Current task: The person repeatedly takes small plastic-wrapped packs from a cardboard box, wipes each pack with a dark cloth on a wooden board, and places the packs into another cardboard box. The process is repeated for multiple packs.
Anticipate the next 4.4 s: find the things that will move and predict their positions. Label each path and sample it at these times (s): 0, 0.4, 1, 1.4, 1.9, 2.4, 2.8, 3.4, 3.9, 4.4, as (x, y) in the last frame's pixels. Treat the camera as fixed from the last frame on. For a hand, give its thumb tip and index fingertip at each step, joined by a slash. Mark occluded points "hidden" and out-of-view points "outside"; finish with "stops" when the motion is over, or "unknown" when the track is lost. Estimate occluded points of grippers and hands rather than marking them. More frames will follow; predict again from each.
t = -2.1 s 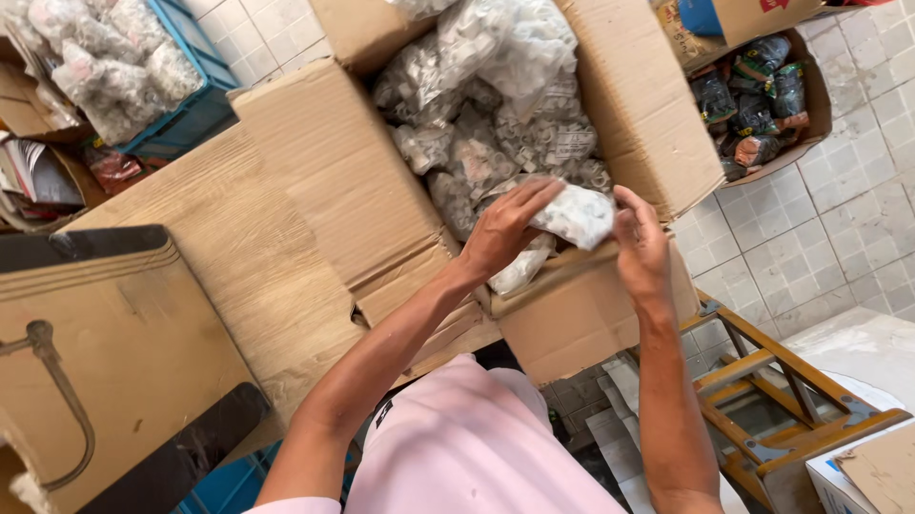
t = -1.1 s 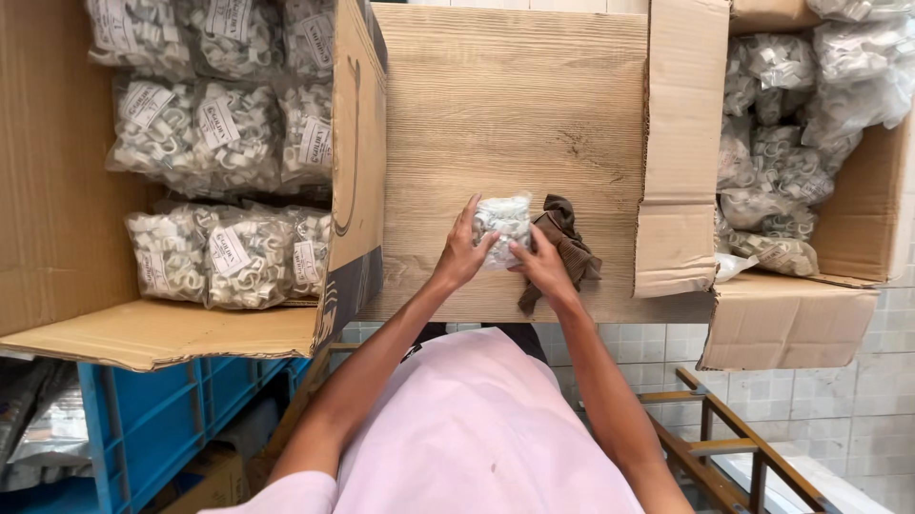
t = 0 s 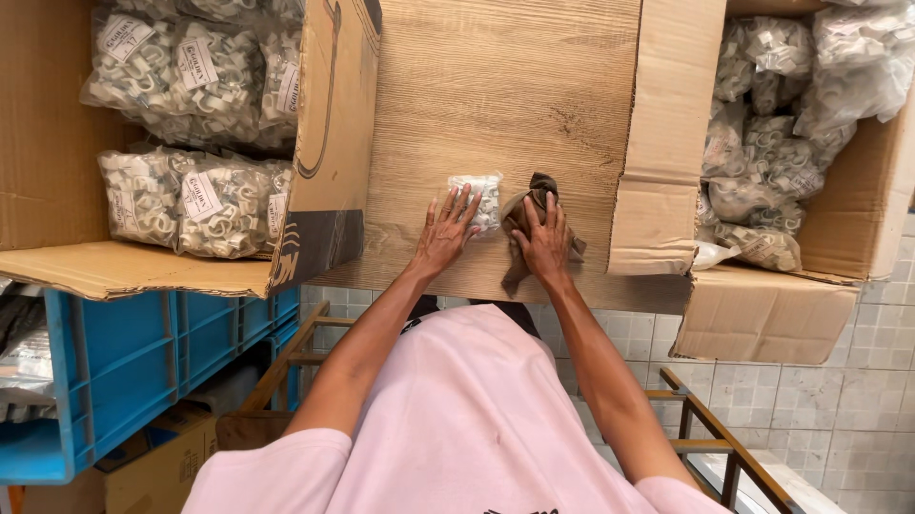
dark brown cloth: (538, 228) (499, 220) (504, 210) (523, 217) (498, 215) (504, 229) (496, 228) (519, 213) (496, 204) (502, 228)
right hand: (514, 231)/(527, 196) (490, 224)/(476, 200) (508, 206)/(494, 183) (528, 219)/(518, 183) (500, 222)/(482, 185) (497, 241)/(487, 205) (491, 228)/(481, 209) (515, 206)/(510, 186) (481, 194)/(474, 185) (504, 213)/(491, 197)

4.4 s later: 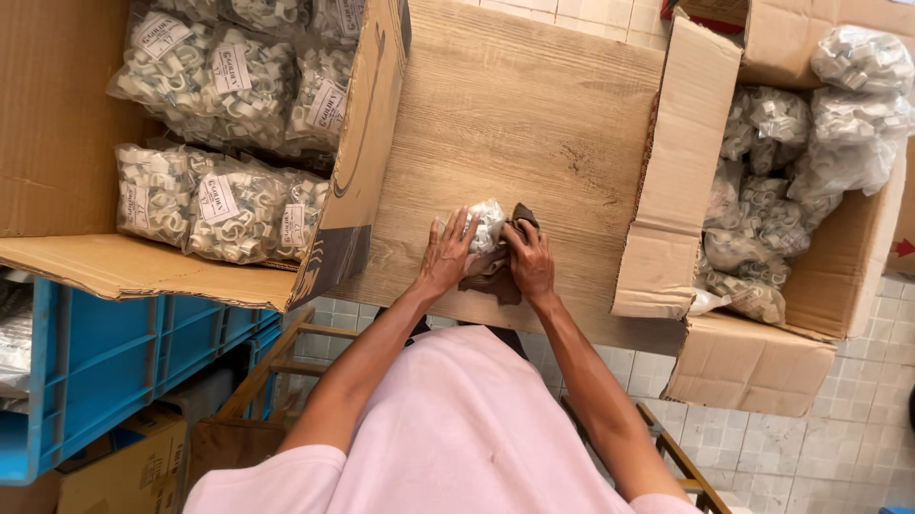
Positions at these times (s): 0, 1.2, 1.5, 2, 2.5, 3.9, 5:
dark brown cloth: (510, 258) (522, 261) (500, 256) (521, 259) (526, 248) (514, 270) (514, 259)
left hand: (478, 256)/(478, 216) (464, 250)/(482, 219) (464, 251)/(481, 219) (459, 251)/(475, 215) (461, 252)/(476, 215) (471, 249)/(473, 217) (471, 262)/(475, 221)
right hand: (513, 244)/(502, 227) (528, 253)/(515, 233) (505, 247)/(491, 228) (525, 243)/(518, 224) (523, 238)/(522, 218) (513, 256)/(511, 237) (517, 250)/(512, 231)

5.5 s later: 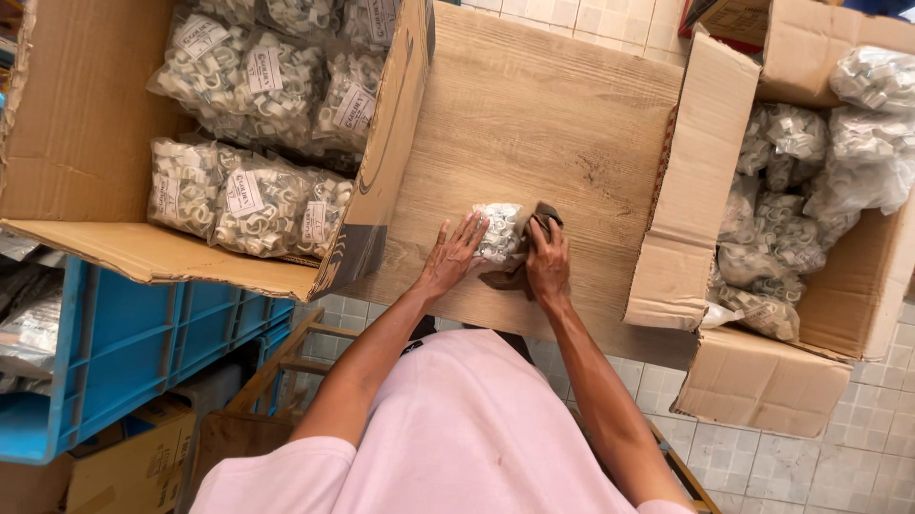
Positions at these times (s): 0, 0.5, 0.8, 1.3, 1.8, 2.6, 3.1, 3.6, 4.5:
dark brown cloth: (532, 250) (515, 247) (531, 239) (528, 253) (538, 250) (542, 247) (521, 228) (521, 248) (522, 248)
left hand: (483, 262)/(489, 222) (484, 262)/(490, 221) (478, 261)/(492, 222) (466, 244)/(495, 226) (489, 266)/(487, 226) (476, 260)/(487, 223) stops
right hand: (532, 243)/(531, 220) (511, 244)/(504, 224) (529, 235)/(528, 211) (525, 238)/(518, 222) (540, 237)/(534, 221) (537, 235)/(529, 219) (522, 221)/(505, 216) (518, 233)/(512, 220) (508, 242)/(504, 225)

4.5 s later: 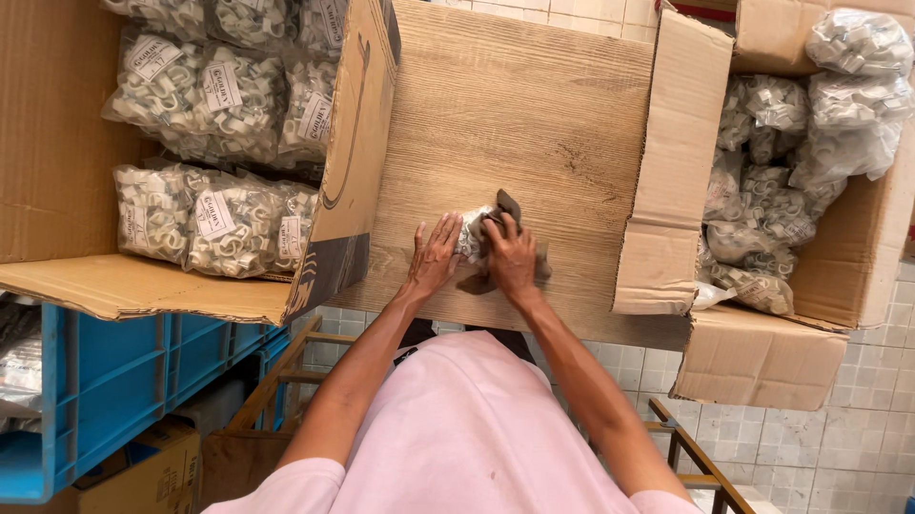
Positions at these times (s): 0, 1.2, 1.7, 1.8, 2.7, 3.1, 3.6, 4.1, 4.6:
dark brown cloth: (505, 244) (551, 236) (541, 239) (544, 241) (520, 230) (521, 230) (511, 227) (492, 239) (512, 235)
left hand: (461, 259)/(462, 219) (468, 240)/(463, 214) (472, 266)/(471, 219) (466, 264)/(472, 220) (462, 263)/(470, 222) (462, 262)/(468, 222) (469, 262)/(470, 220) (462, 242)/(473, 210) (469, 262)/(475, 217)
right hand: (491, 238)/(485, 222) (483, 237)/(504, 212) (515, 236)/(530, 202) (526, 237)/(533, 209) (517, 224)/(503, 208) (522, 233)/(507, 207) (511, 235)/(497, 212) (490, 236)/(481, 213) (494, 235)/(488, 213)

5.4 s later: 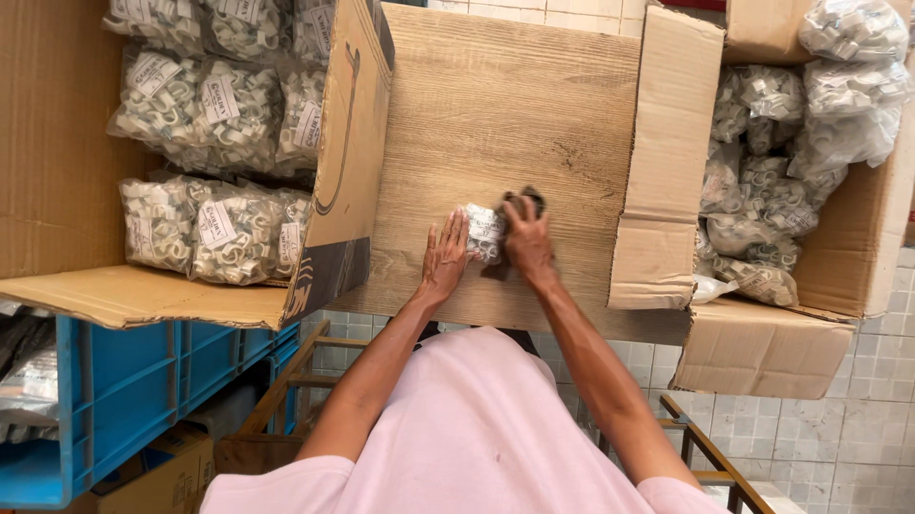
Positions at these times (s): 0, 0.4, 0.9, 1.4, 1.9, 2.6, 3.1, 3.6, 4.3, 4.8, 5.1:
small plastic pack of white clips: (482, 234) (481, 232) (484, 231) (482, 230) (486, 230) (475, 217) (488, 226) stops
dark brown cloth: (518, 231) (519, 232) (511, 236) (509, 242) (512, 255) (532, 253) (534, 226) (526, 234) (537, 230) (511, 244) (516, 237)
left hand: (477, 255)/(467, 218) (478, 254)/(466, 217) (476, 249)/(480, 210) (478, 249)/(480, 208) (477, 248)/(480, 209) (488, 240)/(463, 202) (481, 250)/(475, 210) (483, 251)/(477, 211) (489, 248)/(475, 212) (475, 255)/(486, 204) (476, 253)/(483, 203)
right hand: (517, 231)/(500, 208) (519, 233)/(504, 209) (505, 227)/(504, 207) (504, 237)/(498, 222) (508, 247)/(500, 232) (531, 249)/(526, 234) (528, 223)/(518, 206) (526, 233)/(511, 216) (538, 229)/(526, 211) (512, 250)/(500, 232) (514, 247)/(503, 228)

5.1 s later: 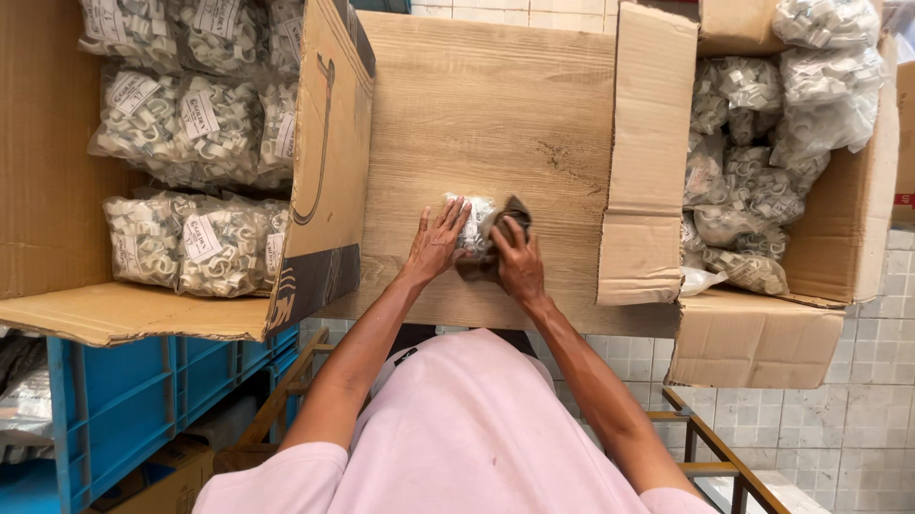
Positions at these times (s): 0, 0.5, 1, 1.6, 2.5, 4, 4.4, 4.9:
small plastic pack of white clips: (473, 226) (474, 226) (473, 226) (464, 226) (472, 229) (485, 258) (205, 122) (186, 16)
dark brown cloth: (505, 238) (505, 268) (519, 259) (485, 237) (524, 249) (528, 274) stops
left hand: (466, 256)/(470, 206) (464, 258)/(471, 206) (466, 257)/(471, 206) (463, 258)/(452, 216) (463, 263)/(453, 217) (457, 285)/(481, 278) (232, 162)/(186, 123) (151, 39)/outside
right hand: (503, 248)/(491, 230) (507, 266)/(493, 257) (517, 257)/(506, 246) (479, 253)/(464, 241) (517, 237)/(515, 218) (507, 247)/(506, 222) (185, 127)/(214, 73) (192, 18)/(212, 20)

